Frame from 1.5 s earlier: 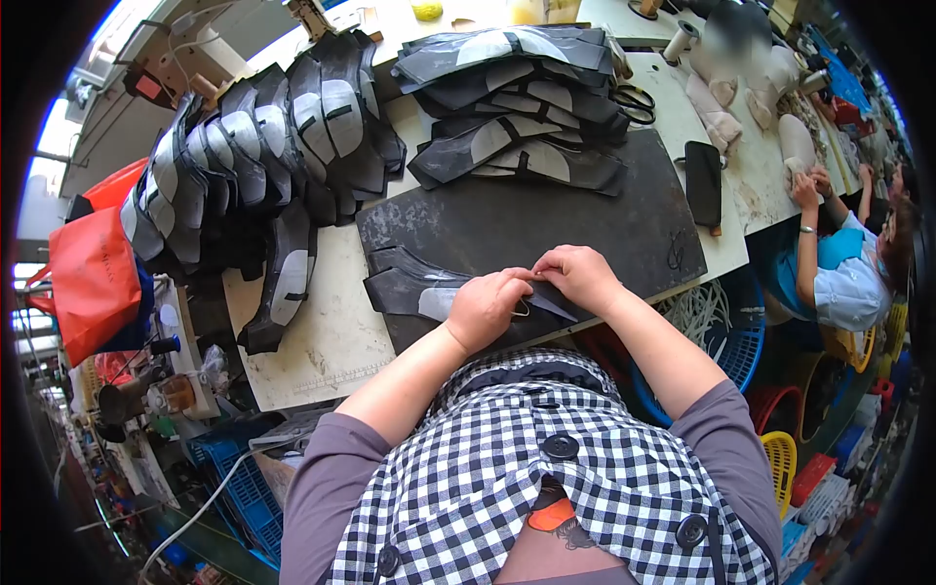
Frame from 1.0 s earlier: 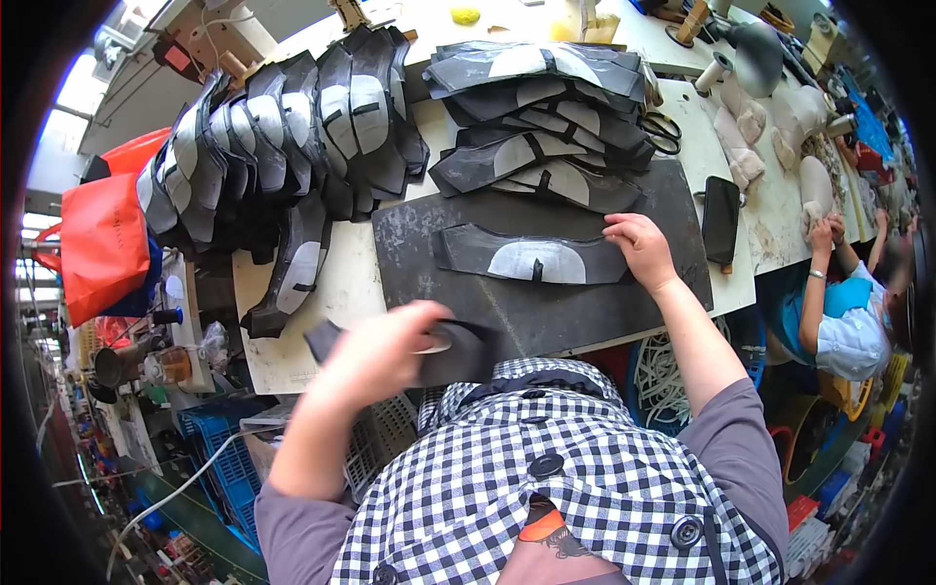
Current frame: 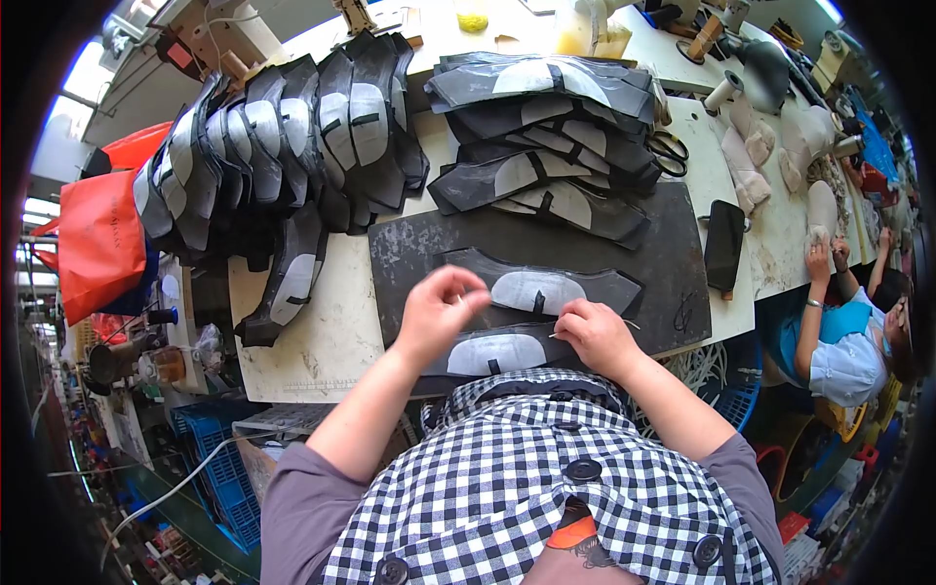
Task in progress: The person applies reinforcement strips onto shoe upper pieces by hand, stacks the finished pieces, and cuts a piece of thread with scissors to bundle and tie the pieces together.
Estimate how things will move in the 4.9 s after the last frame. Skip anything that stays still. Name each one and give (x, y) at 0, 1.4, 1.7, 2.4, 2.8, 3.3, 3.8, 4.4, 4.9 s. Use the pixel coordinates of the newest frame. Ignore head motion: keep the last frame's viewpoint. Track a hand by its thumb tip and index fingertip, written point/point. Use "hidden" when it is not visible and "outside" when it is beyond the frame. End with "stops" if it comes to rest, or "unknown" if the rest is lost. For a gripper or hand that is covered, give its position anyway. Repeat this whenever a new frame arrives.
black shoe upper piece with grey patch: (496, 352) (538, 339) stops
thin white reinforcement strip: (563, 317) (515, 271) (532, 274) (541, 274) (543, 266) stops
thin white reinforcement strip: hidden hidden hidden hidden hidden (609, 291) (682, 285) (597, 306) (497, 314)
left hand: (485, 303)/(477, 292) (483, 297)/(492, 265) (484, 301)/(506, 270) (577, 296)/(583, 276) (592, 263)/(591, 256) (618, 295)/(613, 289) (593, 324)/(602, 274) (506, 336)/(511, 316) (498, 354)/(488, 316)
right hand: (563, 337)/(564, 331) (550, 284)/(555, 286) (598, 275)/(600, 277) (614, 267)/(622, 260) (600, 287)/(608, 242) (590, 304)/(582, 296) (690, 302)/(695, 301) (608, 321)/(608, 321) (510, 321)/(511, 316)

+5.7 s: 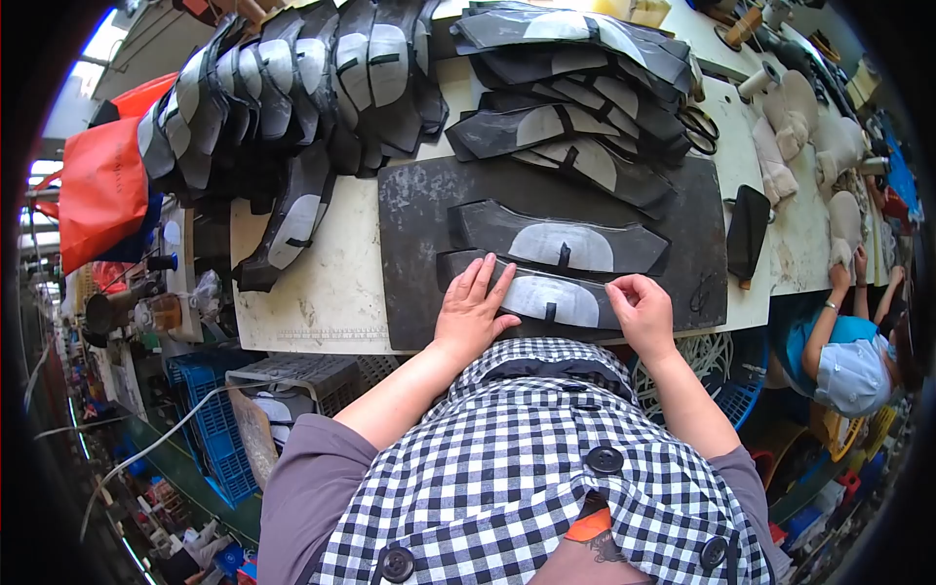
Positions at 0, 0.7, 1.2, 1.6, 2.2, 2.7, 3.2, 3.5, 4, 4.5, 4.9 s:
black shoe upper piece with grey patch: (562, 244) (562, 244) (562, 244) (562, 244) (544, 173) (579, 114) stops
black shoe upper piece with grey patch: (550, 298) (550, 298) (550, 298) (542, 304) (549, 251) (585, 169) (586, 176) stops
thin white reinforcement strip: (563, 222) (563, 222) (563, 222) (563, 222) (548, 146) hidden hidden hidden hidden hidden hidden
thin white reinforcement strip: (559, 276) (577, 280) (577, 281) (569, 282) (572, 228) hidden hidden hidden hidden hidden hidden
left hand: (517, 321)/(513, 268) (570, 334)/(582, 283) (569, 332)/(591, 285) (536, 336)/(573, 285) (541, 287)/(581, 229) (591, 201)/(607, 143) (567, 256)/(589, 209) (525, 307)/(543, 264) (514, 311)/(532, 268) stops
right hand: (610, 289)/(615, 289) (608, 287)/(612, 288) (628, 285)/(638, 281) (629, 292)/(638, 279) (655, 153)/(669, 145) (663, 237)/(684, 214) (664, 238)/(678, 216) (657, 239)/(676, 215) (579, 385)/(598, 354) (582, 407)/(586, 399) (739, 260)/(773, 256)

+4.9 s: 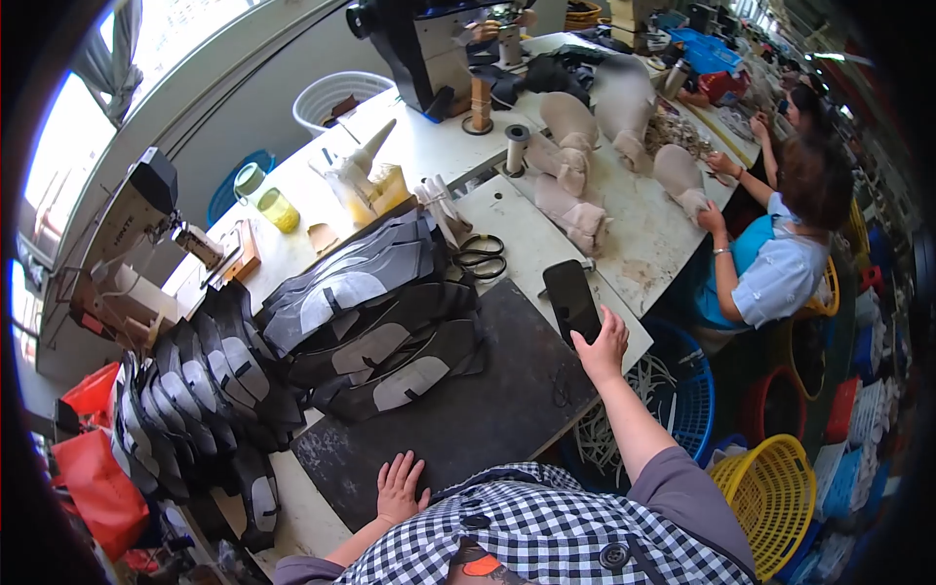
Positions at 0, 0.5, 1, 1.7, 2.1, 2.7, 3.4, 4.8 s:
length of white thread: hidden hidden hidden hidden hidden (524, 167) (521, 189) (403, 371)
left hand: (427, 492)/(420, 462) (453, 447)/(455, 424) (453, 447)/(455, 423) (452, 448)/(457, 425) (452, 446)/(456, 425) (454, 445)/(456, 425) (454, 448)/(456, 425) (334, 524)/(353, 532)
right hand: (578, 334)/(604, 305) (555, 320)/(582, 274) (525, 264)/(518, 250) (513, 216)/(566, 201) (467, 197)/(456, 189) (508, 173)/(520, 177) (517, 212)/(517, 214) (483, 262)/(477, 248)

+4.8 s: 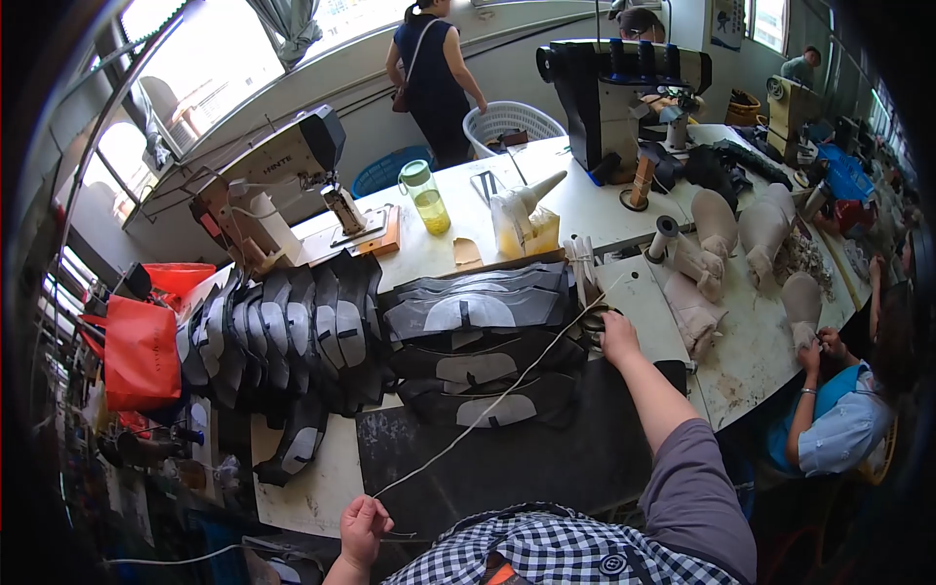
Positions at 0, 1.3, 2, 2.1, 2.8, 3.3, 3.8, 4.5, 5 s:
length of white thread: (500, 399) (462, 482) (449, 492) (459, 488) (509, 470) (467, 492) (431, 484) (418, 492) (468, 456)
black-handled scissors: (595, 328) (382, 539) (422, 534) (442, 539) (508, 499) (413, 512) (344, 495) (357, 520) (438, 505)
small stack of black and grey shoe uppers: (297, 443) (297, 443) (299, 449) (304, 456) (342, 474) (342, 474) (341, 481) (349, 490) (306, 427)
left hand: (368, 497)/(380, 511) (400, 550)/(411, 546) (303, 442)/(290, 434) (314, 458)/(300, 447) (454, 515)/(449, 508) (401, 527)/(395, 522) (334, 481)/(328, 467) (337, 492)/(341, 475) (300, 431)/(295, 410)
right hand: (603, 331)/(602, 317) (392, 555)/(392, 536) (417, 550)/(423, 541) (433, 546)/(438, 538) (522, 518)/(519, 502) (420, 524)/(421, 511) (351, 483)/(348, 481) (368, 513)/(365, 511) (459, 511)/(445, 498)

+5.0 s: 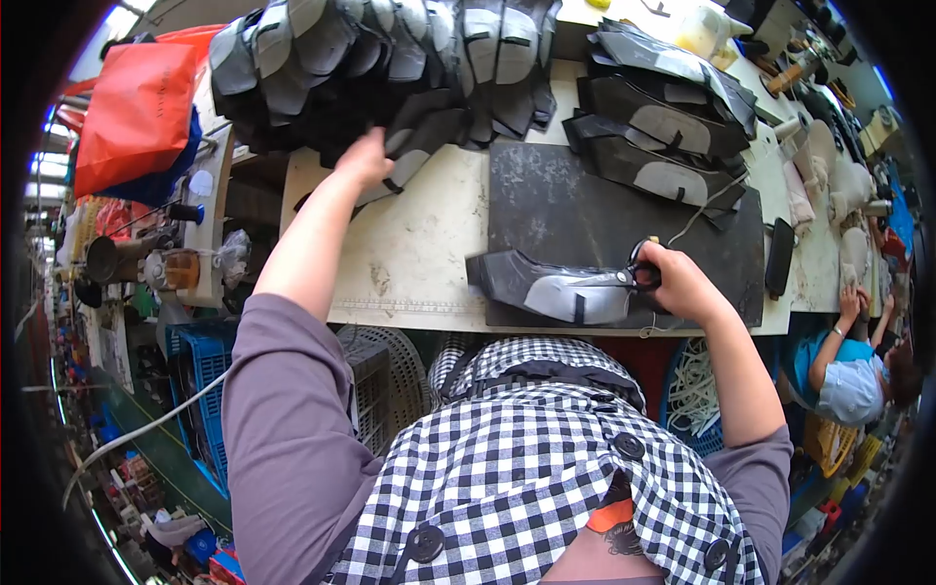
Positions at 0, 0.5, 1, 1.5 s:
length of white thread: (695, 216) (714, 226) (705, 247) (786, 268)
black-handled scissors: (626, 276) (711, 273) (748, 278) (704, 257)
black shoe upper piece with grey patch: (570, 292) (603, 279) (589, 277) (585, 284)
left hand: (387, 163)/(382, 135) (606, 299)/(615, 260) (637, 288)/(643, 271) (632, 295)/(634, 279)
right hand: (651, 289)/(642, 267) (693, 260)/(706, 255) (741, 300)/(749, 286) (705, 284)/(715, 262)

